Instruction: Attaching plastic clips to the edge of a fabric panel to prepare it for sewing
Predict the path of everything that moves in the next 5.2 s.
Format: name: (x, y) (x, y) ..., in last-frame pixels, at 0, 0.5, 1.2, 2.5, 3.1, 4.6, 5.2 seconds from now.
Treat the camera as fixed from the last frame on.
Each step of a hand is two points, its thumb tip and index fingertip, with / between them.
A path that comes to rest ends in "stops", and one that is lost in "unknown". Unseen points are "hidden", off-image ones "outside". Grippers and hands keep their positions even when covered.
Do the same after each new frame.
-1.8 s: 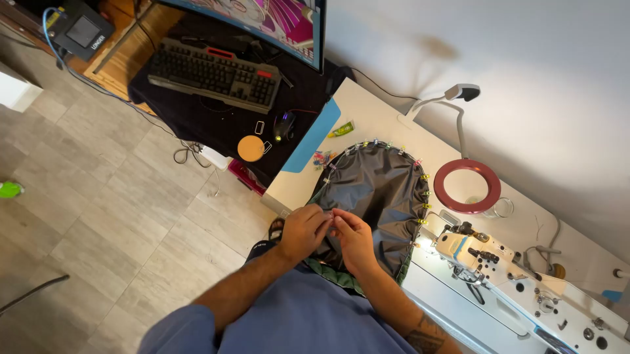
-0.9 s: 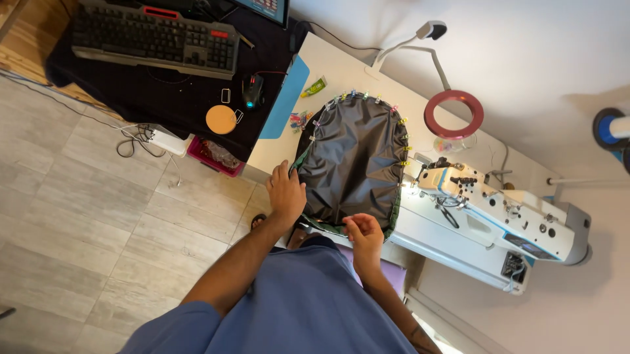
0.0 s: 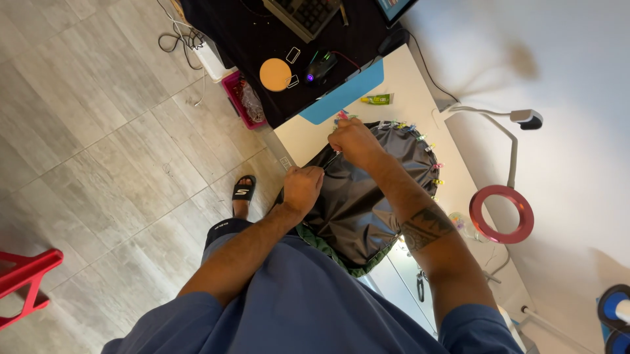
left hand: (323, 174)/(321, 174) (322, 174)/(321, 173) (332, 128)/(334, 125) (360, 162)/(362, 162) (326, 130)/(322, 121) (404, 251)/(400, 245) (357, 139)/(359, 134)
right hand: (331, 145)/(344, 150) (332, 152)/(339, 156) (334, 222)/(333, 219) (367, 200)/(362, 200) (342, 243)/(348, 244) (388, 247)/(393, 253) (361, 232)/(365, 232)

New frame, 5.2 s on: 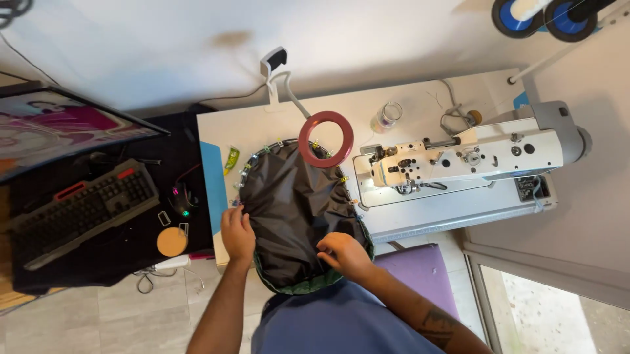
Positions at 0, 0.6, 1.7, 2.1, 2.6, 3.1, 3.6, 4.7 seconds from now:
bright pink plastic clip: hidden hidden (360, 259) (384, 254) (385, 241) (372, 231) (367, 230) (367, 230)
left hand: (244, 210)/(241, 206) (244, 216)/(244, 220) (363, 264)/(357, 257) (374, 226)/(371, 225) (377, 225)/(369, 226) (374, 225)/(368, 228) (365, 228)/(362, 228) (237, 208)/(237, 201)
right hand: (317, 254)/(319, 249) (310, 277)/(313, 275) (361, 260)/(366, 256) (387, 257)/(390, 253) (386, 245)/(390, 247) (372, 231)/(376, 233) (369, 233)/(378, 228) (330, 274)/(331, 273)

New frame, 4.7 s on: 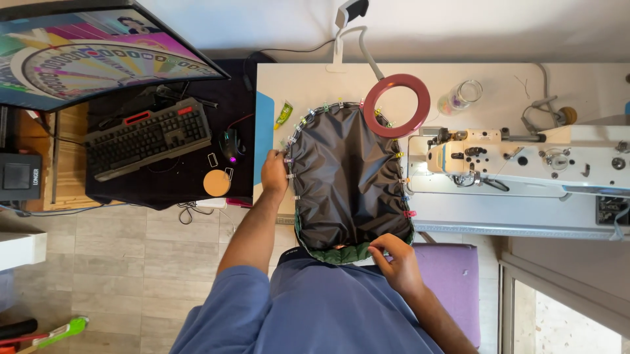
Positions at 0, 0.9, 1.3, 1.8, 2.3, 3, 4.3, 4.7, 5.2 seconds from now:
dark gray fabric panel with green edge: (349, 182) (349, 182) (349, 181) (347, 182) (340, 184) (334, 184) (340, 180) stops
pale green plastic clip: hidden (350, 220) (355, 234) (370, 237) (289, 208) (285, 216) (294, 209) stops
left hand: (284, 164)/(285, 157) (320, 224)/(314, 219) (307, 219)/(303, 222) (300, 219)/(299, 220) (296, 222)/(289, 219) (292, 222)/(290, 227) (288, 158)/(293, 164) (282, 146)/(288, 150) (278, 148)/(276, 145)
right hand: (368, 247)/(369, 247) (355, 222)/(356, 220) (360, 235)/(358, 231) (374, 237)/(372, 233) (290, 207)/(287, 207) (280, 208)/(280, 208) (355, 251)/(352, 248) (348, 249)/(348, 247) (346, 249)/(345, 243)

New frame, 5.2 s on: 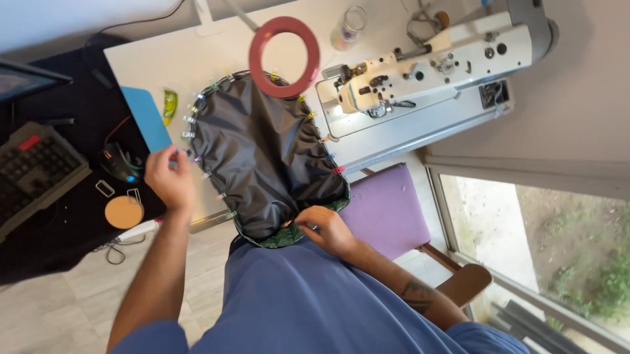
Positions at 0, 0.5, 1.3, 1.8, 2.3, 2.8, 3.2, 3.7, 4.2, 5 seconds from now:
dark gray fabric panel with green edge: (264, 159) (264, 159) (282, 154) (276, 152) (281, 154) (273, 154) (275, 152) (258, 164) stops
gray translucent plastic clip: hidden (331, 202) (358, 203) (357, 204) (358, 180) (352, 176) hidden hidden hidden hidden
left hand: (181, 150)/(178, 149) (329, 205)/(330, 199) (366, 178)/(359, 179) (357, 172)/(348, 174) (363, 175)/(352, 178) (354, 171)/(350, 176) (342, 206)/(326, 210) (196, 177)/(183, 162) (199, 133)/(197, 138) (265, 231)/(264, 225)
right hand: (298, 226)/(295, 222) (335, 207)/(334, 196) (348, 222)/(353, 222) (358, 209)/(360, 208) (360, 179)/(369, 181) (348, 180)/(359, 181) (350, 183)/(362, 176) (304, 222)/(305, 223) (296, 235)/(296, 238) (277, 226)/(272, 219)

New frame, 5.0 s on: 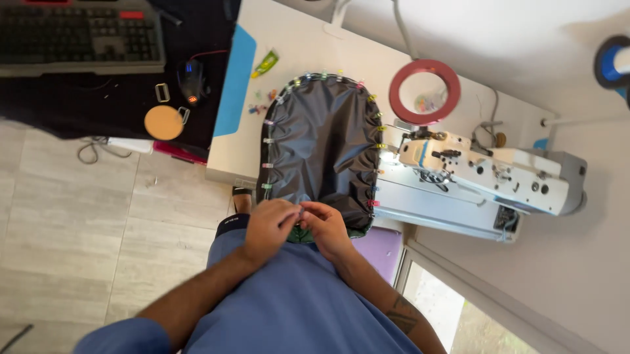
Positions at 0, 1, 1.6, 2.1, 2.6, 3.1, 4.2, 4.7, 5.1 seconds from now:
light blue translucent plastic clip: (300, 210) (276, 187) (262, 192) (263, 199) stops
left hand: (299, 212)/(303, 206) (264, 208)/(259, 210) (262, 204)/(262, 203) (253, 204)/(251, 206) (250, 175)/(243, 168) (261, 113)/(281, 87) (276, 106)/(269, 104) (225, 98)/(235, 104) (247, 105)/(237, 115)
right hand: (302, 215)/(301, 206) (276, 189)/(269, 188) (255, 187)/(259, 188) (253, 205)/(245, 189) (368, 213)/(374, 210) (358, 251)/(358, 248) (356, 222)/(376, 216) (370, 218)/(366, 225) (367, 220)/(365, 229)

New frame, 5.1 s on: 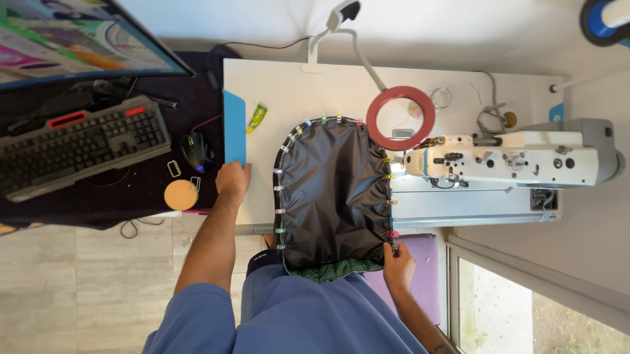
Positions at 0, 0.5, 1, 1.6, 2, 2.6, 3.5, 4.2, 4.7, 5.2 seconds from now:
dark gray fabric panel with green edge: (335, 197) (333, 198) (323, 166) (318, 157) (318, 157) (318, 157) (318, 157) (315, 152) stops
small clear plastic clip: hidden hidden hidden hidden hidden hidden hidden (370, 247) (378, 244) (375, 220)
left hand: (247, 163)/(241, 174) (288, 229)/(279, 240) (282, 180)/(275, 189) (388, 256)/(377, 250) (392, 260)/(375, 260) (330, 278)/(316, 285) (337, 266)/(323, 266) (331, 230)/(324, 229) (362, 219)/(358, 221) (363, 225)/(357, 227)
right hand: (388, 244)/(388, 253) (381, 232)/(383, 238) (368, 199)/(372, 205) (362, 217)/(348, 224) (393, 220)/(393, 226) (457, 183)/(445, 182) (391, 234)/(390, 231) (375, 238)/(371, 239) (380, 242)/(381, 238) (377, 216)/(384, 218)

